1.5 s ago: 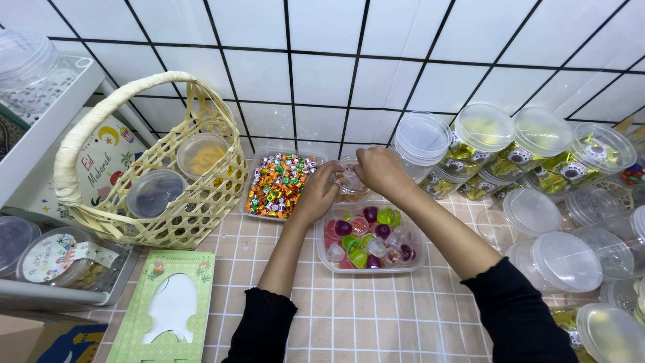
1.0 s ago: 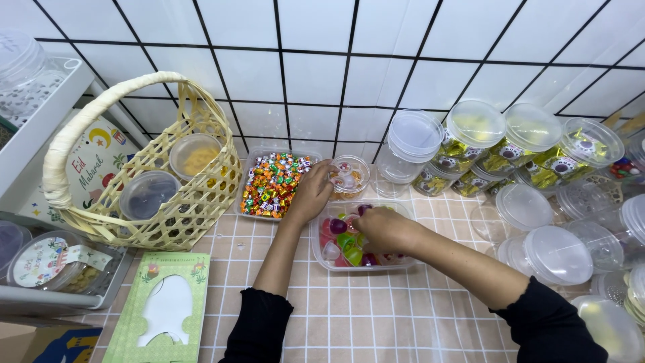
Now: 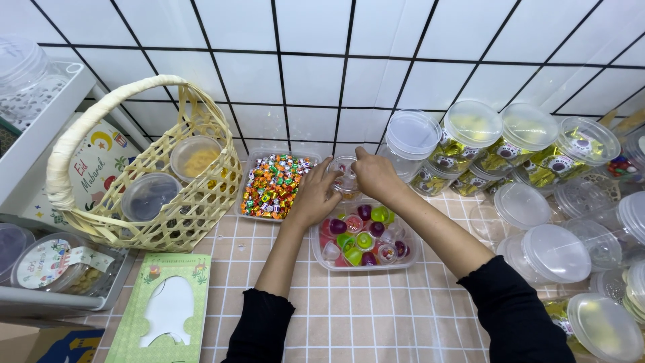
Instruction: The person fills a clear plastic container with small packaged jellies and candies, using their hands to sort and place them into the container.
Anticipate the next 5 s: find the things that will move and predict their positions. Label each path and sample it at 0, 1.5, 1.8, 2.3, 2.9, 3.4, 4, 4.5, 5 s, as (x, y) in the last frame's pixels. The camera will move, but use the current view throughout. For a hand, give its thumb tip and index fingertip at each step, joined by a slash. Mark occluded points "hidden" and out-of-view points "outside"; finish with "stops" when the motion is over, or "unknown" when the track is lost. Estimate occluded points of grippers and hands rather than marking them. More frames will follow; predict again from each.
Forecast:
clear jelly cup: (387, 253) (355, 173) (345, 171) (346, 170) hidden hidden hidden hidden hidden
left hand: (342, 193)/(344, 175) (339, 198)/(342, 187) (339, 198)/(342, 187) (339, 200)/(342, 187) (340, 200)/(340, 187) (339, 200)/(339, 181) (337, 198)/(337, 175) (335, 174)/(341, 172) (341, 182)/(340, 167)
right hand: (362, 180)/(358, 173) (363, 171)/(362, 169) (356, 177)/(355, 172) (356, 180)/(351, 172) (358, 181)/(352, 177) (357, 173)/(346, 167) (354, 184)/(343, 174) (364, 177)/(357, 171) (361, 182)/(358, 178)

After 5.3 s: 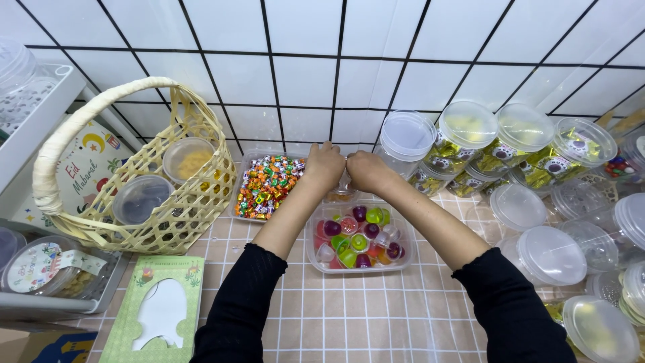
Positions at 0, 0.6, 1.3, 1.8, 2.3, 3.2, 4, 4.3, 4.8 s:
right hand: (354, 186)/(354, 174) (350, 185)/(354, 171) (350, 166)/(349, 169) (351, 186)/(351, 174) (346, 188)/(346, 173) (352, 183)/(349, 169) (351, 186)/(349, 171) (350, 186)/(349, 171) (359, 179)/(352, 165)

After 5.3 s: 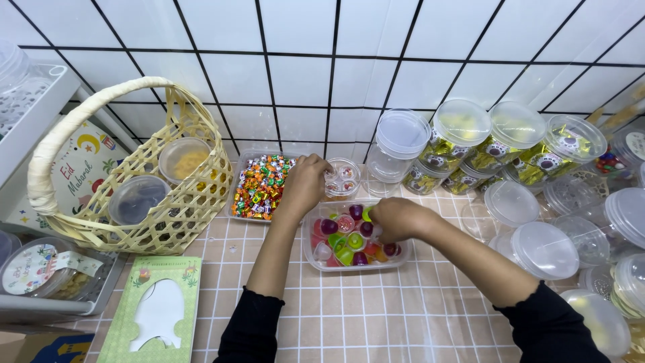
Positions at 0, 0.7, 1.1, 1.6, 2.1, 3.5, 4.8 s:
left hand: (320, 175)/(330, 175) (316, 175)/(324, 170) (314, 173)/(322, 168) (314, 174)/(324, 168) (316, 174)/(327, 170) (319, 176)/(331, 169) (337, 183)/(344, 172)
right hand: (381, 240)/(381, 229) (343, 166)/(338, 165) (339, 184)/(335, 179) (339, 177)/(335, 167) (333, 178)/(327, 167) (327, 251)/(320, 242) (391, 164)/(394, 136)

